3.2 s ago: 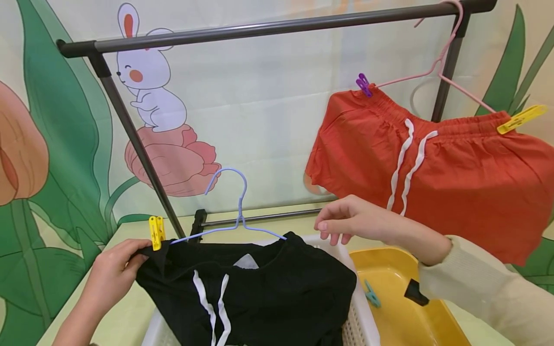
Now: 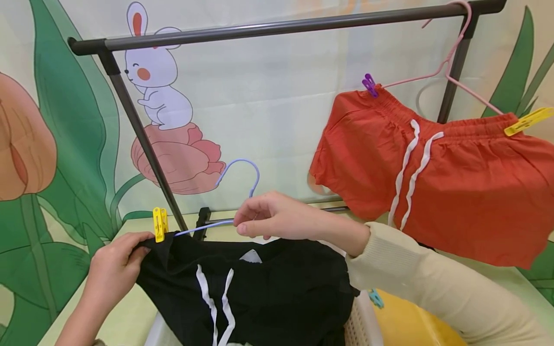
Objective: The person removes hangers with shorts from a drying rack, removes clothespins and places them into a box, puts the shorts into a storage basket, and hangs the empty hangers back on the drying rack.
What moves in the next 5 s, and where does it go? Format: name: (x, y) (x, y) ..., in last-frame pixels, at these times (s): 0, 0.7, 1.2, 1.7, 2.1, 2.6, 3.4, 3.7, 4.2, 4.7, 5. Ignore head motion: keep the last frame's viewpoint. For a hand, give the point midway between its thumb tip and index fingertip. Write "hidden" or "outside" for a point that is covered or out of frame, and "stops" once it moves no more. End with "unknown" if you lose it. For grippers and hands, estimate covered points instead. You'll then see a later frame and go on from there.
blue wire hanger: (233, 221) (224, 220) (221, 222) (282, 193) (280, 195) (280, 201) (278, 207) stops
yellow clothespin: (160, 224) (164, 219) (173, 219) (179, 221) (179, 222) (178, 223) (179, 225) (179, 226) (179, 226) (179, 223) (184, 214)
left hand: (159, 233) (163, 229) (170, 230) (175, 231) stops
right hand: (237, 224) (230, 220) (226, 216) (213, 212) (200, 209) (189, 208) (180, 210) (179, 210) (179, 208) (181, 204) (185, 196)

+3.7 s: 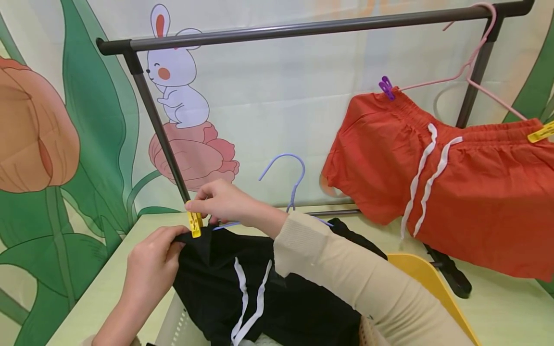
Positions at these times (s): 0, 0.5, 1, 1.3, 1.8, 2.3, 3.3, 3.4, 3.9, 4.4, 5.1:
blue wire hanger: (292, 208) (291, 208) (291, 208) (290, 208) (290, 203) (288, 201) (289, 188) (288, 189) (276, 214) (280, 212) (285, 209)
yellow clothespin: (195, 222) (195, 222) (195, 219) (200, 211) (206, 206) (212, 219) (261, 233) (267, 235) (286, 235) (305, 235) (331, 235)
right hand: (195, 206) (195, 205) (197, 201) (201, 193) (206, 189) (208, 203) (252, 216) (256, 217) (274, 217) (291, 216) (315, 217)

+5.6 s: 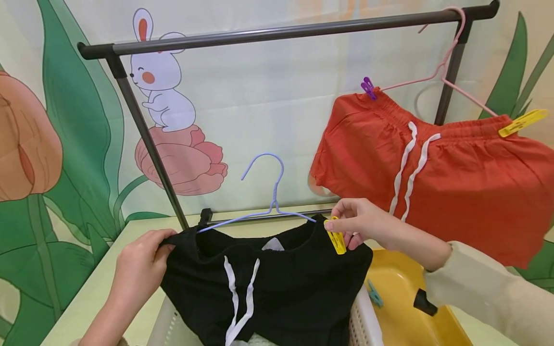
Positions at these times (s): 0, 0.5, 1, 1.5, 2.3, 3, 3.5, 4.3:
yellow clothespin: (336, 237) (349, 240) (364, 243) (373, 247) (380, 256) (381, 263) (382, 274) (383, 284)
right hand: (319, 217) (329, 219) (342, 222) (350, 225) (354, 236) (355, 243) (354, 253) (355, 261)

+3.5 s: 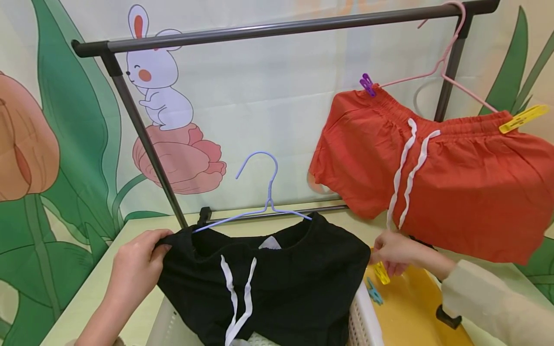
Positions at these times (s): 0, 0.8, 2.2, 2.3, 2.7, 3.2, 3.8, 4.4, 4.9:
yellow clothespin: (381, 272) (382, 282) (385, 290) stops
right hand: (353, 251) (355, 259) (359, 267) (359, 267) (359, 269) (357, 258) (343, 224) (331, 216) (321, 215)

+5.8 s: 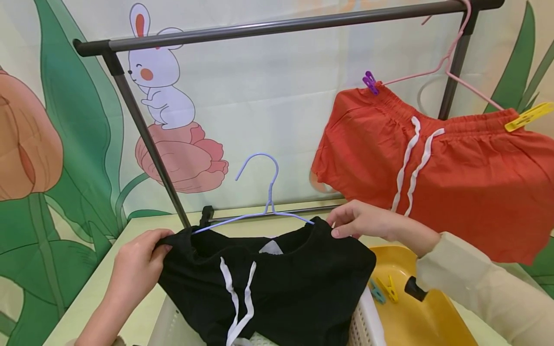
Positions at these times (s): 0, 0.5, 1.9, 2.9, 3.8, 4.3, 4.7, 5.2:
blue wire hanger: (270, 208) (267, 213) (255, 222) (253, 228) (245, 226) (236, 221) (228, 214) (219, 208)
left hand: (178, 233) (184, 235) (218, 231) (232, 233) (225, 230) (217, 226) (209, 222) (202, 219)
right hand: (317, 224) (317, 227) (313, 231) (313, 234) (327, 233) (339, 229) (348, 224) (352, 224)

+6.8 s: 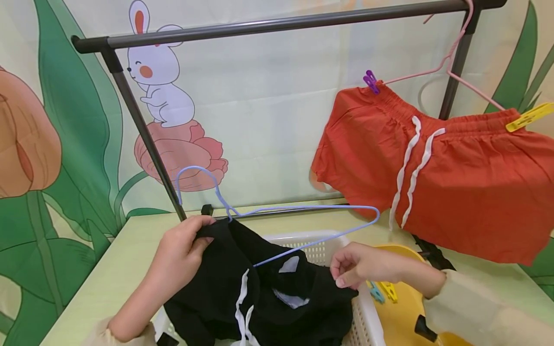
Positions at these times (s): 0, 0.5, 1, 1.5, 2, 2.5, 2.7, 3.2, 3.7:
blue wire hanger: (233, 212) (244, 217) (250, 220) (255, 223) (258, 225) (260, 224) (260, 224) (264, 226) (276, 222)
left hand: (215, 223) (224, 227) (230, 229) (231, 232) (233, 233) (236, 232) (238, 232) stops
right hand: (323, 269) (326, 272) (324, 263) (319, 234) (311, 214) (306, 220) (307, 221) (311, 224) (322, 218)

